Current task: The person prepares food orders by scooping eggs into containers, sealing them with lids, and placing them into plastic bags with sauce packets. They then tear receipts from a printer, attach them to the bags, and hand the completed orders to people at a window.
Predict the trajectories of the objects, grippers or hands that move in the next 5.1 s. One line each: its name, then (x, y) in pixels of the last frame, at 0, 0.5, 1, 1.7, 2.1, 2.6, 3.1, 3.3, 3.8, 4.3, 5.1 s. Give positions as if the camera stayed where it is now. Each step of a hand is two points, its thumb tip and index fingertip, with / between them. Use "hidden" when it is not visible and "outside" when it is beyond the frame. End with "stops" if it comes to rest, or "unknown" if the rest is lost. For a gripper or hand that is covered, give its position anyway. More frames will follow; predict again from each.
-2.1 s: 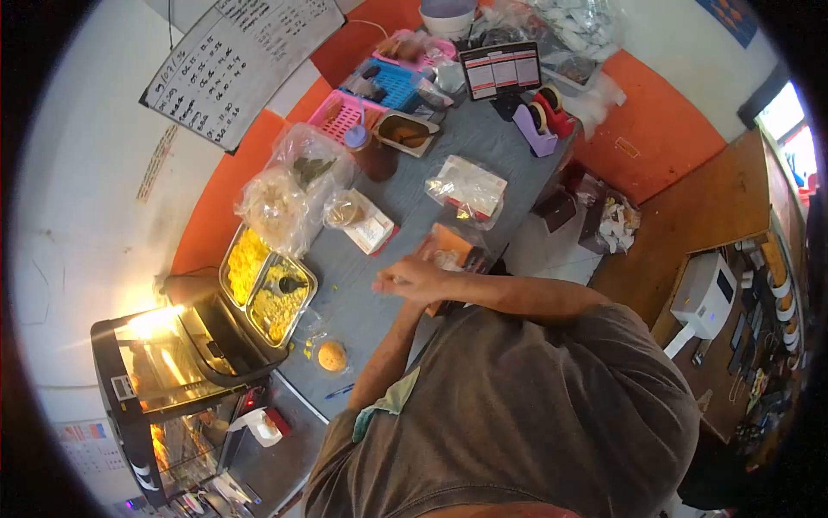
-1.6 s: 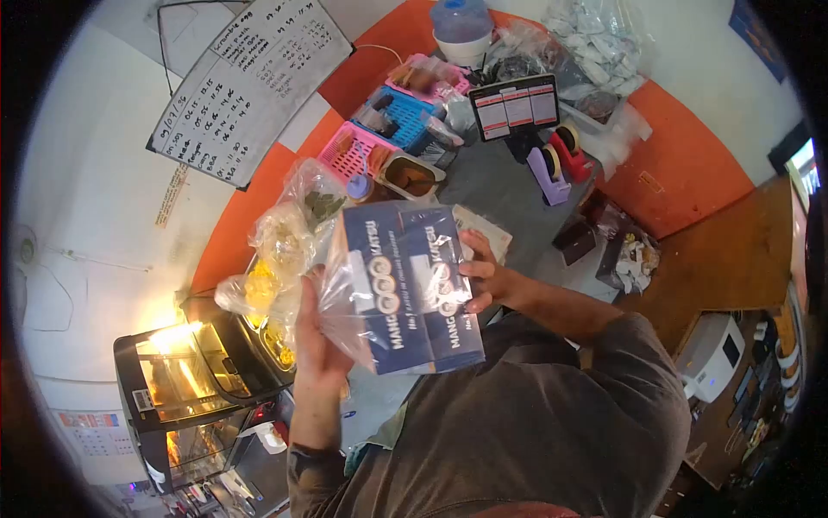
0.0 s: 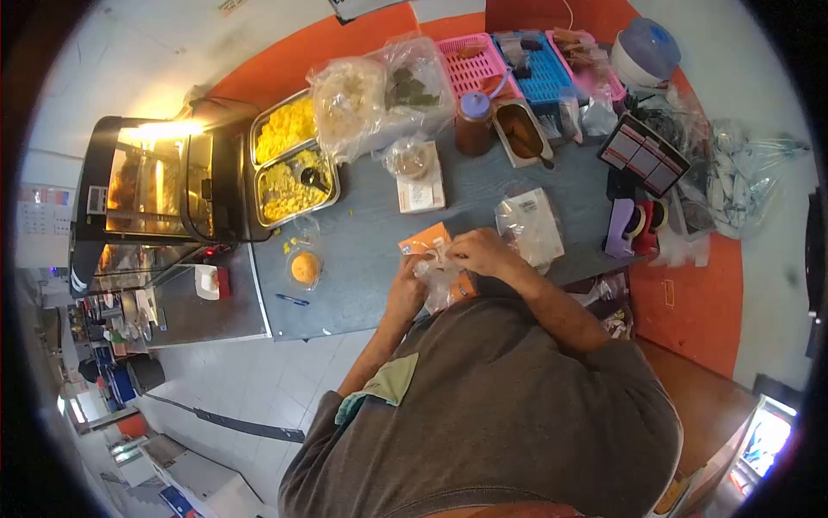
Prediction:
bagged orange and navy food boxes: (437, 267) (443, 260) (445, 260) (439, 261) (426, 249) (440, 262) stops
long white order receipt: hidden hidden hidden hidden hidden outside (631, 469) (586, 441) (554, 324) (567, 299) (583, 318)
left hand: (427, 276)/(431, 269) (440, 272)/(438, 270) (438, 269)/(438, 275) (435, 269)/(438, 276) (435, 289)/(446, 276) (529, 368)/(529, 336) (598, 485)/(614, 465) (601, 402)/(607, 399) (556, 287)/(564, 287) (571, 270)/(578, 272) (575, 309)/(576, 317)
right hand: (455, 254)/(455, 249) (449, 282)/(449, 285) (450, 262)/(449, 263) (447, 279)/(452, 279) (449, 259)/(458, 255) (655, 509)/(654, 511) (626, 472)/(635, 470) (574, 446)/(578, 436) (631, 243)/(627, 247) (628, 261)/(628, 256) (643, 240)/(645, 246)

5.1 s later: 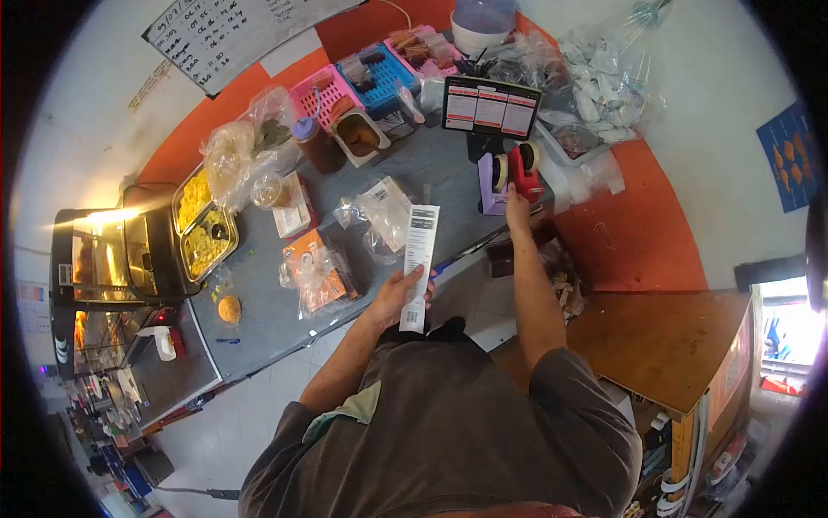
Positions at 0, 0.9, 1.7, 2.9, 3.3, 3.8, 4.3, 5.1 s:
bagged orange and navy food boxes: (317, 273) (317, 273) (310, 282) (769, 400) (760, 391) (759, 393) (759, 427) hidden
long white order receipt: (418, 268) (298, 237) (319, 277) (777, 406) (767, 392) (765, 398) (758, 438) hidden
left hand: (422, 266)/(434, 275) (295, 220)/(314, 211) (314, 273)/(297, 264) (794, 330)/(789, 337) (783, 355)/(778, 359) (763, 387)/(769, 349) (752, 414)/(769, 385) (372, 433)/(372, 403)
right hand: (512, 183)/(521, 189) (357, 274)/(365, 280) (365, 310)/(375, 306) (526, 504)/(520, 501) (505, 505)/(496, 501) outside outside (454, 434)/(464, 417)

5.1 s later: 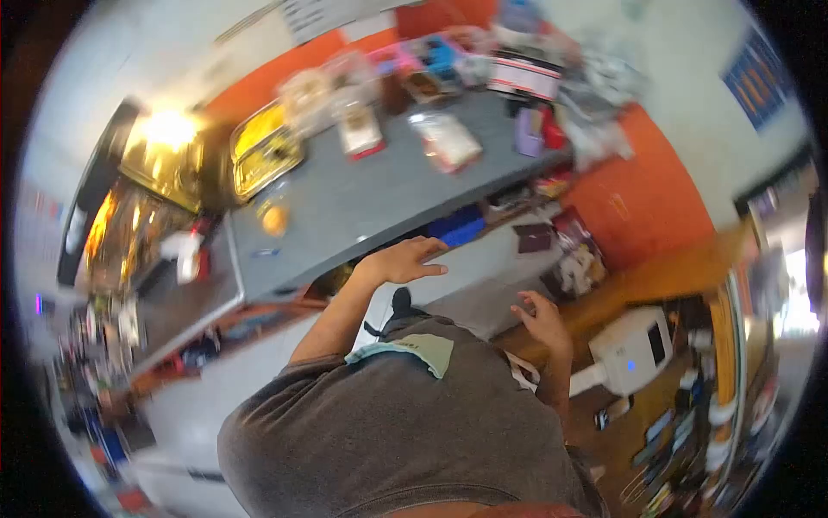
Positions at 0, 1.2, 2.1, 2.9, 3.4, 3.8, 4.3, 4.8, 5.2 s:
clear container with a round bun: (273, 219) (289, 190) (396, 158) stops
long white strip of printed labels: (585, 379) (585, 379) (569, 385) (565, 389) (549, 414) (545, 423) (567, 443) (560, 448) (566, 452)
left hand: (445, 268)/(444, 244) (294, 222)/(296, 221) (386, 172)/(390, 175) (496, 332)/(499, 328) (523, 415)/(529, 409) (483, 437)/(490, 431) (491, 450)/(499, 450) (485, 447)/(495, 440) (504, 448)/(513, 446)
right hand: (515, 308)/(523, 295) (307, 215)/(300, 194) (541, 348)/(540, 349) (544, 397)/(551, 394) (496, 437)/(500, 431) (487, 448)/(493, 442) (500, 461)/(505, 460) (518, 464)/(525, 464) (509, 459)/(517, 459)

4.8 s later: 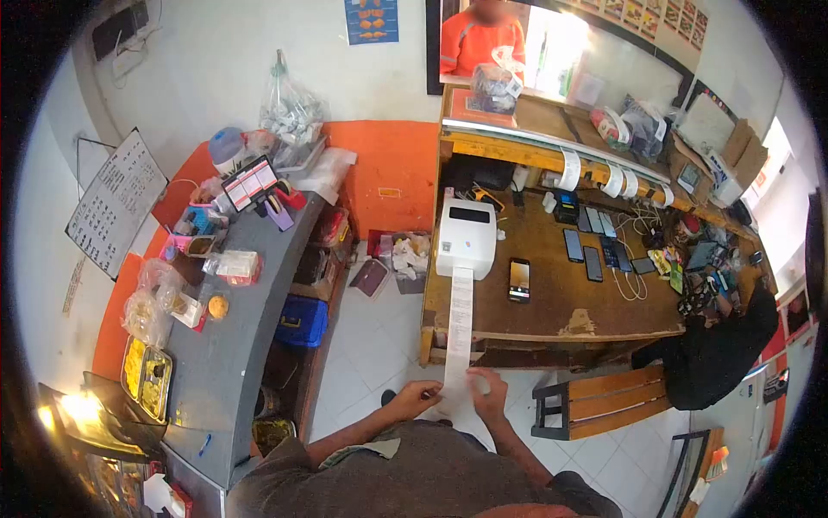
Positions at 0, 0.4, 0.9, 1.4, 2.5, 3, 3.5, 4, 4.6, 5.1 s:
clear container with a round bun: (217, 307) (217, 307) (217, 307) (217, 307) (216, 306) (223, 327) (225, 336) (219, 330) stops
long white strip of printed labels: (459, 330) (458, 323) (462, 324) (456, 316) (458, 297) stops
small white label sticker: hidden hidden hidden (437, 364) (200, 269) (210, 290) (219, 301) (218, 321) stops
left hand: (440, 400)/(442, 389) (444, 382)/(448, 374) (448, 393)/(451, 382) (427, 365)/(436, 368) (206, 298)/(198, 300) (218, 326)/(207, 328) (219, 337)/(222, 341) (215, 334)/(218, 336) stops
right hand: (468, 379)/(471, 372) (453, 383)/(457, 375) (467, 376)/(469, 373) (439, 378)/(442, 370) (211, 287)/(201, 264) (221, 307)/(214, 287) (224, 319)/(225, 300) (214, 319)/(218, 318) stops

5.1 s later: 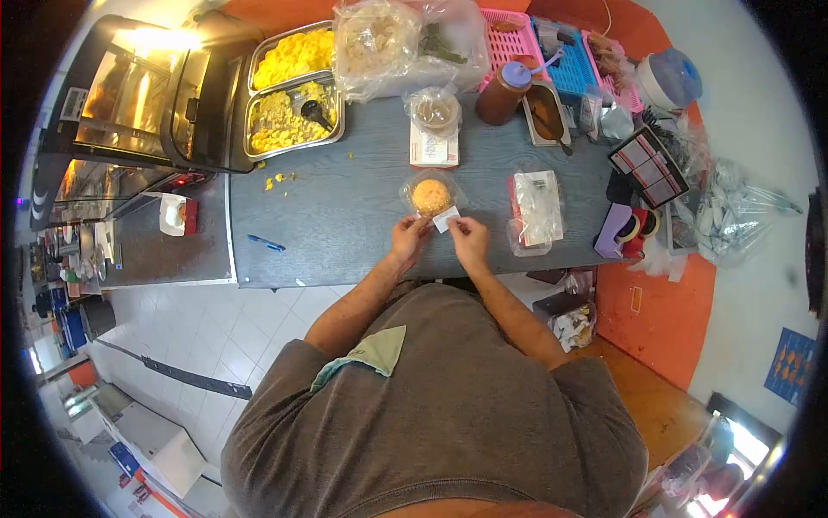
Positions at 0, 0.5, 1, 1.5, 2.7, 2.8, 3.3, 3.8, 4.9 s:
clear container with a round bun: (431, 197) (434, 201) (438, 225) (426, 243) hidden hidden hidden hidden hidden
small white label sticker: (445, 219) (440, 223) (415, 224) hidden hidden hidden hidden hidden hidden
left hand: (426, 216)/(425, 216) (425, 221)/(425, 222) (406, 228)/(405, 221) (394, 227)/(386, 226) outside outside outside outside outside
right hand: (449, 220)/(457, 223) (446, 222)/(445, 226) (419, 222)/(417, 224) (456, 355)/(457, 345) outside outside outside outside outside

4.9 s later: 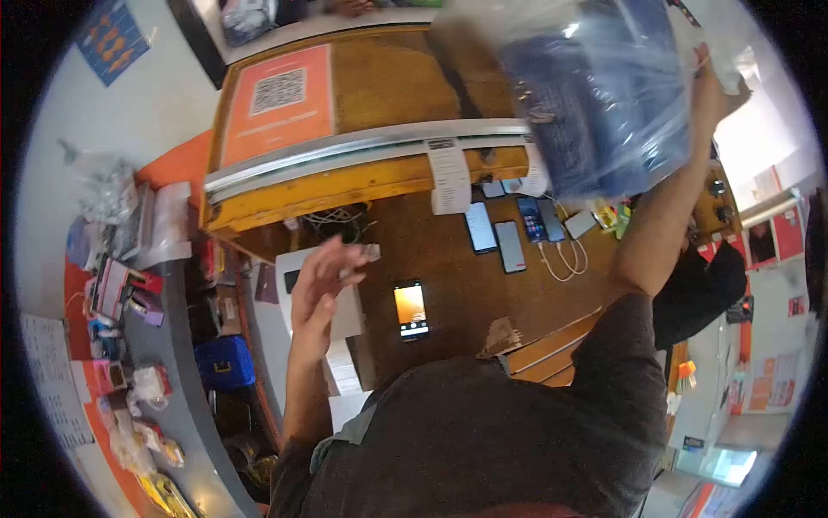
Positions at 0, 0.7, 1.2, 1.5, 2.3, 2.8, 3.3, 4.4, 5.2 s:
large bag of navy and orange food boxes: (598, 104) (596, 71) stops
white order receipt with QR code: (448, 176) (448, 176) (448, 176) (448, 176) (447, 170) (432, 69) (379, 61) (370, 36) (383, 63)
bagged red and white food box: (528, 56) (528, 56) (528, 56) (528, 56) (528, 56) (528, 56) (526, 56) (265, 41) (268, 44)
left hand: (330, 299)/(339, 240) (466, 302)/(463, 292) (459, 308)/(457, 300) (422, 326)/(419, 318) (405, 287)/(393, 268) (441, 67)/(437, 32) (380, 59)/(372, 45) (375, 55)/(363, 39) (383, 57)/(376, 47)
right hand: (703, 49)/(684, 50) (617, 10)/(622, 5) (560, 185)/(562, 142) (530, 199)/(531, 160) (461, 204)/(480, 193) (519, 197)/(523, 183) (542, 21)/(541, 13) (243, 44)/(262, 18) (389, 45)/(379, 35)

